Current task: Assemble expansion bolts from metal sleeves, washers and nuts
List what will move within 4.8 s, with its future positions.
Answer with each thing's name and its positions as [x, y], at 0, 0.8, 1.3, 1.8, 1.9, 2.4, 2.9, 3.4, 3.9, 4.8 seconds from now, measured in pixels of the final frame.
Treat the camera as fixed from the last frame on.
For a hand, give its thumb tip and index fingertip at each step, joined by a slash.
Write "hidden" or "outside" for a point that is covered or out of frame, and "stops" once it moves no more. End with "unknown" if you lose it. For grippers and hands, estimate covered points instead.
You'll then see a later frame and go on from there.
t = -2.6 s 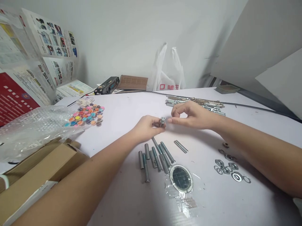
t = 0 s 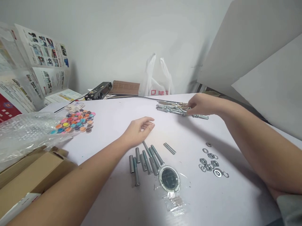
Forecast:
assembled expansion bolt: [187, 112] [203, 119] stops
threaded steel bolt: [158, 154] [158, 154] [158, 154] [158, 154] [157, 153] [152, 130] [154, 130] stops
slotted metal sleeve: [169, 148] [169, 148] [169, 148] [164, 148] [164, 148] [160, 128] [157, 113] [157, 120] [155, 127] [156, 131]
left hand: [155, 126]/[155, 121] [155, 126]/[153, 124] [152, 129]/[149, 134] [147, 130]/[150, 133] [147, 130]/[150, 133] [154, 127]/[154, 132] [158, 132]/[151, 136] [158, 134]/[150, 137] [154, 133]/[156, 129] [160, 131]/[158, 129]
right hand: [189, 114]/[192, 114] [202, 124]/[204, 123] [167, 151]/[178, 152] [165, 157]/[171, 159] [164, 160]/[170, 160] [155, 136]/[164, 137] [155, 115]/[156, 116] [151, 123]/[155, 121] [152, 134]/[154, 131] [211, 151]/[211, 152]

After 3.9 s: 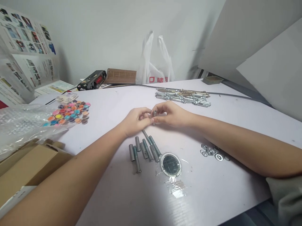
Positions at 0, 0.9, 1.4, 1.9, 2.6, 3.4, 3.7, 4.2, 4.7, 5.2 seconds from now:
flat steel washer: [213, 140] [213, 140] [212, 138] [205, 135] [156, 114] [156, 116] stops
thin spring washer: [204, 153] [204, 153] [204, 153] [204, 153] [204, 153] [204, 153] [202, 152] [155, 112] [155, 115] [155, 115]
left hand: [153, 121]/[155, 117] [160, 118]/[157, 117] [160, 121]/[156, 123] [160, 121]/[156, 124] [159, 122]/[153, 125] [160, 122]/[155, 125] stops
right hand: [151, 122]/[153, 119] [213, 136]/[213, 137] [206, 137]/[214, 140] [206, 135]/[215, 139] [155, 110]/[170, 115] [210, 153]/[207, 151] [208, 153]/[213, 157] [154, 110]/[159, 116] [169, 118]/[183, 118] [198, 142]/[220, 149]

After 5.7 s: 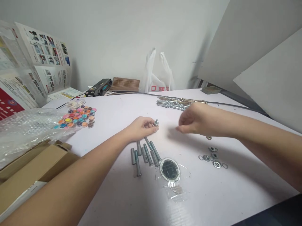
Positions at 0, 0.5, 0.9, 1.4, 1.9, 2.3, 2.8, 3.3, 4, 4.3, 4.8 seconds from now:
threaded steel bolt: [156, 124] [155, 123] [155, 123] [155, 124] [155, 123] [156, 123] [157, 124] [167, 116] [196, 110] [199, 112] [201, 113]
slotted metal sleeve: [156, 125] hidden hidden hidden hidden hidden hidden [166, 118] [182, 116] [190, 115] [200, 113]
steel hex nut: [178, 128] [156, 119] [157, 120] [156, 121] [156, 121] [157, 121] [158, 123] hidden hidden hidden hidden
left hand: [159, 129]/[156, 131] [158, 129]/[156, 130] [159, 129]/[154, 132] [158, 129]/[155, 132] [157, 129]/[155, 133] [158, 129]/[155, 133] [158, 129]/[159, 131] [157, 123]/[156, 126] [155, 120]/[150, 132] stops
right hand: [178, 129]/[183, 131] [159, 120]/[155, 119] [157, 126]/[156, 121] [161, 122]/[162, 125] [163, 114]/[169, 128] [163, 116]/[165, 122] [159, 124]/[161, 127] [167, 112]/[178, 120] [197, 116]/[200, 114] [196, 114]/[200, 112] [215, 138]/[221, 140]

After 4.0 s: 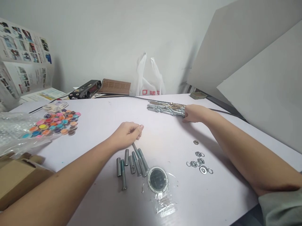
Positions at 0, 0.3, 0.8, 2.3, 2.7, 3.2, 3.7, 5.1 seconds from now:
slotted metal sleeve: [171, 122] [178, 121] [188, 119] [188, 119] [188, 119] hidden hidden hidden
threaded steel bolt: [143, 159] [143, 159] [143, 159] [139, 133] [140, 132] stops
slotted metal sleeve: [142, 168] [142, 168] [142, 168] [142, 168] [140, 164] [146, 117] [143, 124] [144, 132]
left hand: [144, 127]/[139, 139] [144, 128]/[139, 139] [144, 127]/[140, 138] [144, 125]/[142, 129] [147, 132]/[144, 133] [147, 137]/[142, 139] [147, 137]/[144, 138] [146, 134]/[148, 130]
right hand: [186, 121]/[189, 120] [185, 119]/[189, 117] [202, 144]/[207, 145] [140, 144]/[153, 153] [145, 170]/[152, 171] [148, 121]/[150, 124] [146, 125]/[147, 128] [146, 136]/[145, 138]

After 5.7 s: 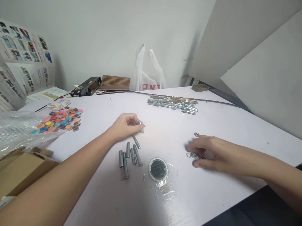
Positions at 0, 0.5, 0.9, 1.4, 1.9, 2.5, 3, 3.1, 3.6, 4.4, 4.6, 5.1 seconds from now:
flat steel washer: [204, 161] [204, 161] [204, 161] [204, 161] [204, 161] [204, 161] [202, 160] [203, 160] [204, 147] [143, 123] stops
thin spring washer: [189, 155] [189, 155] [187, 155] [160, 118] hidden hidden hidden hidden hidden hidden hidden hidden
steel hex nut: [194, 155] [195, 144] hidden hidden hidden hidden hidden hidden hidden hidden hidden hidden
right hand: [197, 162]/[192, 155] [193, 151]/[193, 152] [193, 155]/[198, 157] [161, 119]/[165, 122] [198, 136]/[205, 141] [204, 147]/[211, 152] [205, 161]/[209, 165] [205, 161]/[207, 166] [201, 154]/[203, 157] [143, 123]/[143, 125] [142, 122]/[142, 123] [144, 121]/[144, 123]

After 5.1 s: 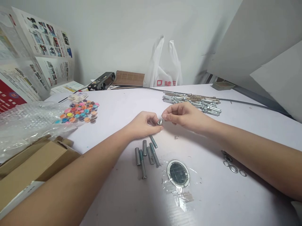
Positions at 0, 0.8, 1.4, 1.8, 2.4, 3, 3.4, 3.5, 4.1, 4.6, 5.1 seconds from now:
threaded steel bolt: [159, 122] [160, 122] [160, 123] [161, 124] [159, 123] [160, 122] [159, 122] [159, 122] [163, 118] [168, 117] [195, 106]
slotted metal sleeve: hidden [160, 124] hidden hidden hidden hidden hidden [159, 125] [162, 122] [166, 118] [194, 106]
steel hex nut: hidden [188, 133] [173, 125] [161, 118] [160, 120] [160, 120] [161, 120] [159, 120] [165, 116] hidden hidden
left hand: [163, 128]/[158, 127] [163, 130]/[160, 129] [162, 130]/[158, 130] [162, 130]/[159, 130] [164, 130]/[160, 130] [163, 131]/[157, 131] [163, 131]/[159, 130] [163, 131]/[159, 130] [161, 123]/[160, 123] [164, 123]/[166, 118] [161, 122]/[162, 120]
right hand: [164, 119]/[163, 120] [189, 138]/[192, 139] [162, 118]/[163, 122] [161, 120]/[161, 115] [161, 125]/[156, 117] [166, 129]/[159, 118] [172, 114]/[166, 122] [178, 105]/[180, 124] [166, 121]/[164, 119] [172, 111]/[175, 116] [199, 111]/[200, 112]

